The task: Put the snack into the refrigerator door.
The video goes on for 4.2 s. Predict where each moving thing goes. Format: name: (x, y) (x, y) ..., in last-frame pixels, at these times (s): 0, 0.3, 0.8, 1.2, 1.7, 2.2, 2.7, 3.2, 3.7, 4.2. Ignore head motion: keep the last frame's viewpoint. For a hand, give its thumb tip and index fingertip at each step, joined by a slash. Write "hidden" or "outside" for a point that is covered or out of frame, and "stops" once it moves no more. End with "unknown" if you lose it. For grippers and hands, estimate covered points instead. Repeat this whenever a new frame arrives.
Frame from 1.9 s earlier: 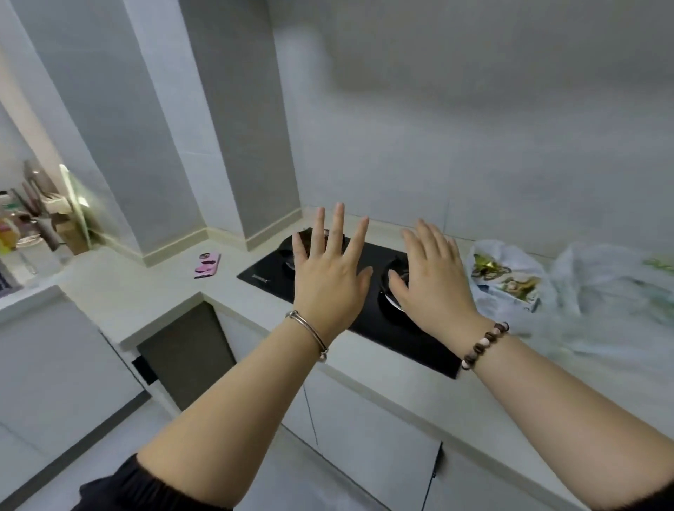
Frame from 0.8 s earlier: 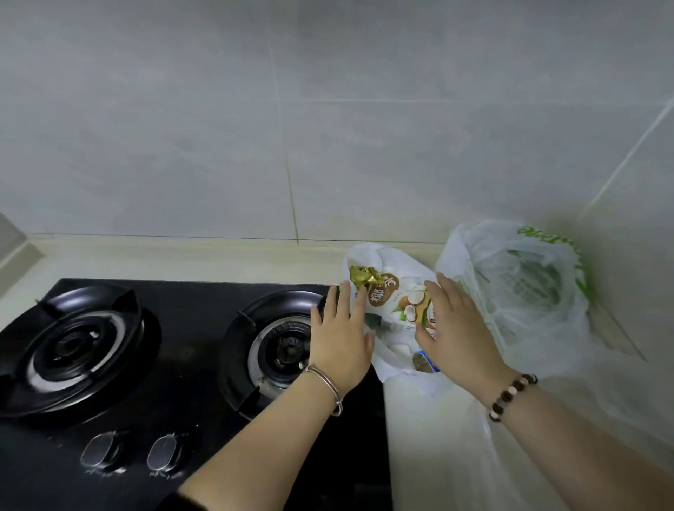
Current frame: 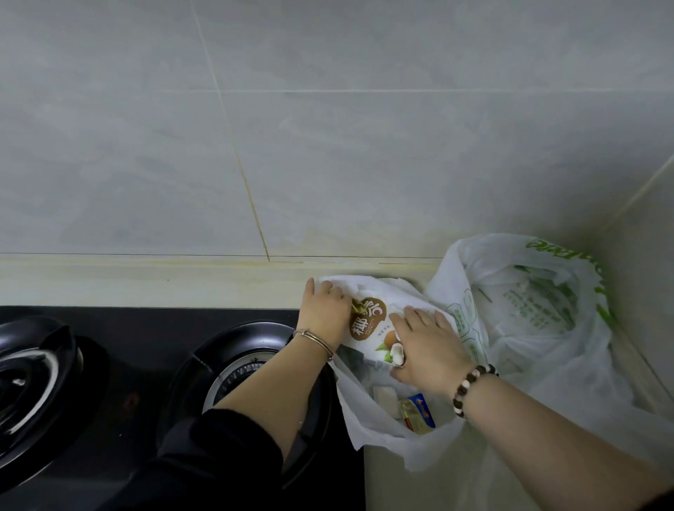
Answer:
gold foil snack: (356, 308) (356, 311) (350, 320) (345, 330) (353, 345) (206, 485) hidden hidden hidden hidden
cream and brown coconut pouch: (379, 325) (380, 326) (375, 336) (373, 335) (384, 317) (244, 405) hidden hidden hidden hidden
left hand: (344, 306)/(345, 289) (330, 325)/(332, 322) (347, 320)/(338, 323) (340, 329)/(333, 335) (335, 338)/(337, 354) (154, 506)/outside unknown
right hand: (386, 365)/(388, 307) (379, 362)/(391, 318) (381, 358)/(393, 330) (393, 346)/(391, 344) (402, 339)/(405, 327) (259, 448)/(271, 429) unknown

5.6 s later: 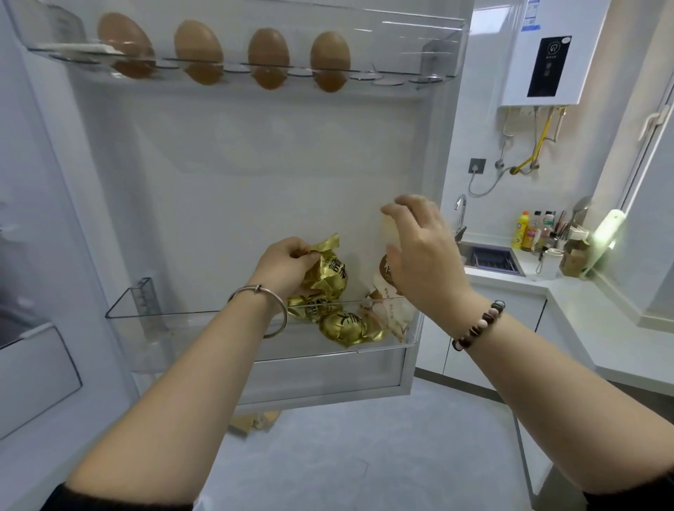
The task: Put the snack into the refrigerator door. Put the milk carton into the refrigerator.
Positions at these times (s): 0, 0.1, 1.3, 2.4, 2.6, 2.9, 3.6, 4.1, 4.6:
gold foil snack: (327, 273) (328, 272) (372, 304) (359, 294) (359, 294) hidden hidden hidden hidden
cream and brown coconut pouch: (391, 272) (407, 267) (407, 267) (407, 267) (407, 267) hidden hidden hidden hidden
left hand: (315, 254)/(316, 259) (316, 254)/(316, 258) (321, 293)/(319, 292) (528, 341)/(537, 315) outside outside unknown
right hand: (399, 246)/(389, 208) (349, 264)/(346, 225) (346, 293)/(360, 275) (589, 355)/(594, 340) outside outside unknown

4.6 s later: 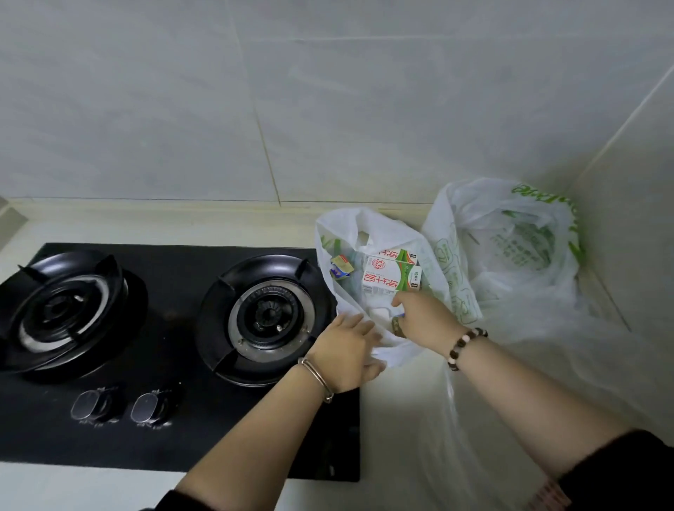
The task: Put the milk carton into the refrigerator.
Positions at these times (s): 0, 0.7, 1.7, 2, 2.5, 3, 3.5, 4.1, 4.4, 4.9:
small white butter tub: (380, 315) (381, 317) (388, 311) (384, 287) (340, 299) (219, 485) hidden hidden hidden hidden
small butter tub with blue and gold lid: (398, 326) (397, 327) (418, 303) (412, 298) (384, 297) (279, 418) hidden hidden hidden hidden
left hand: (382, 363)/(373, 344) (385, 337)/(371, 334) (388, 309)/(381, 294) (394, 297)/(381, 279) (338, 314)/(339, 300) (230, 493)/(226, 493) unknown
right hand: (402, 313)/(397, 304) (395, 318)/(405, 321) (417, 301)/(418, 295) (410, 299)/(418, 296) (387, 299)/(388, 291) (270, 441)/(287, 436) unknown

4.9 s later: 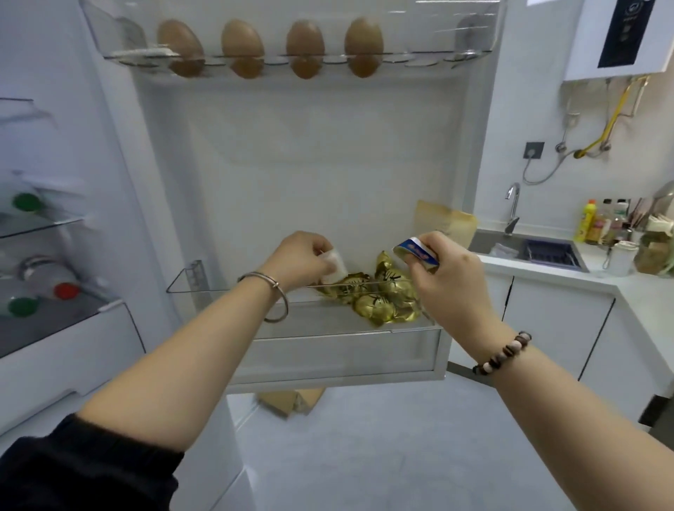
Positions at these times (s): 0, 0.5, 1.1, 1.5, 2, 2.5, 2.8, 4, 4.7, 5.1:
small white butter tub: (332, 264) (324, 317) (305, 325) (302, 327) (321, 319) (321, 319) (321, 319) hidden hidden hidden
small butter tub with blue and gold lid: (416, 253) (390, 264) (329, 275) (343, 315) (343, 315) (343, 315) (343, 315) hidden hidden hidden
left hand: (329, 266)/(335, 261) (321, 311)/(328, 305) (307, 318)/(306, 316) (304, 317)/(304, 314) (323, 286)/(319, 294) (377, 236)/(384, 227) (517, 274)/(532, 238) unknown
right hand: (408, 253)/(413, 256) (387, 258)/(390, 264) (328, 280)/(336, 274) (325, 299)/(342, 290) (347, 261)/(343, 268) (421, 257)/(416, 256) (560, 296)/(565, 269) unknown

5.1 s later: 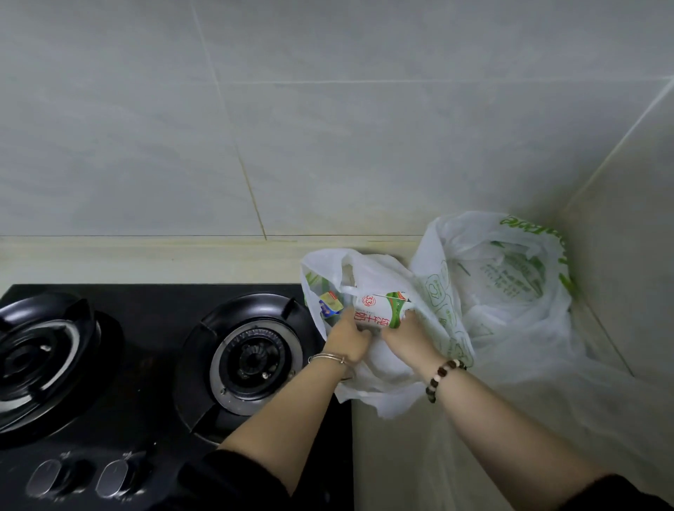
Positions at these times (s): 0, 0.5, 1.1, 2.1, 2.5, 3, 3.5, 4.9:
white and green milk carton: (379, 311) (381, 337) (379, 339) (346, 311) (334, 300) (323, 300) (321, 306) (317, 329)
white and green milk carton: (390, 295) (390, 295) (390, 295) (380, 282) (372, 281) (368, 286) (370, 293) (397, 367)
left hand: (368, 333)/(365, 311) (356, 335)/(362, 343) (337, 353)/(350, 360) (344, 304)/(341, 303) (331, 294)/(325, 292) (319, 295)/(314, 290) (317, 301)/(310, 296) (313, 328)/(309, 322)
right hand: (382, 333)/(383, 319) (390, 346)/(389, 343) (398, 332)/(399, 330) (374, 293)/(368, 263) (367, 299)/(365, 266) (374, 299)/(366, 274) (375, 311)/(364, 274) (386, 347)/(374, 342)

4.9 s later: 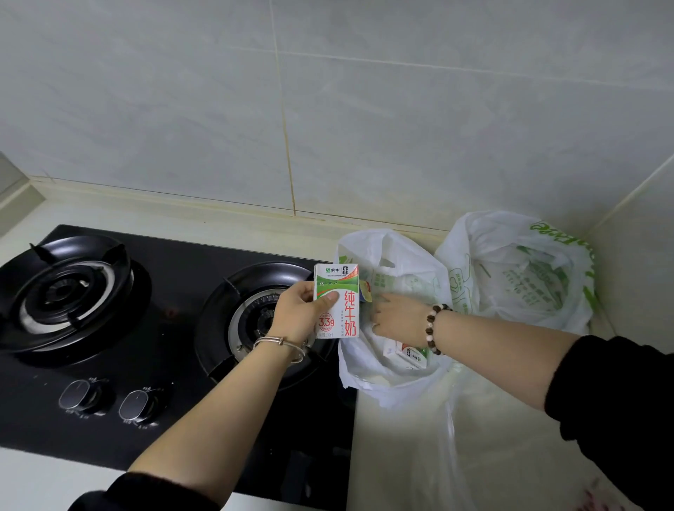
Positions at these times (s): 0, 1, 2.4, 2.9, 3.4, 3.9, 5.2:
white and green milk carton: (337, 300) (312, 306) hidden hidden hidden hidden hidden
white and green milk carton: (408, 351) (375, 300) hidden hidden hidden hidden hidden
left hand: (333, 299)/(329, 293) (307, 300)/(299, 293) unknown
right hand: (400, 331)/(388, 325) (368, 291)/(371, 280) unknown

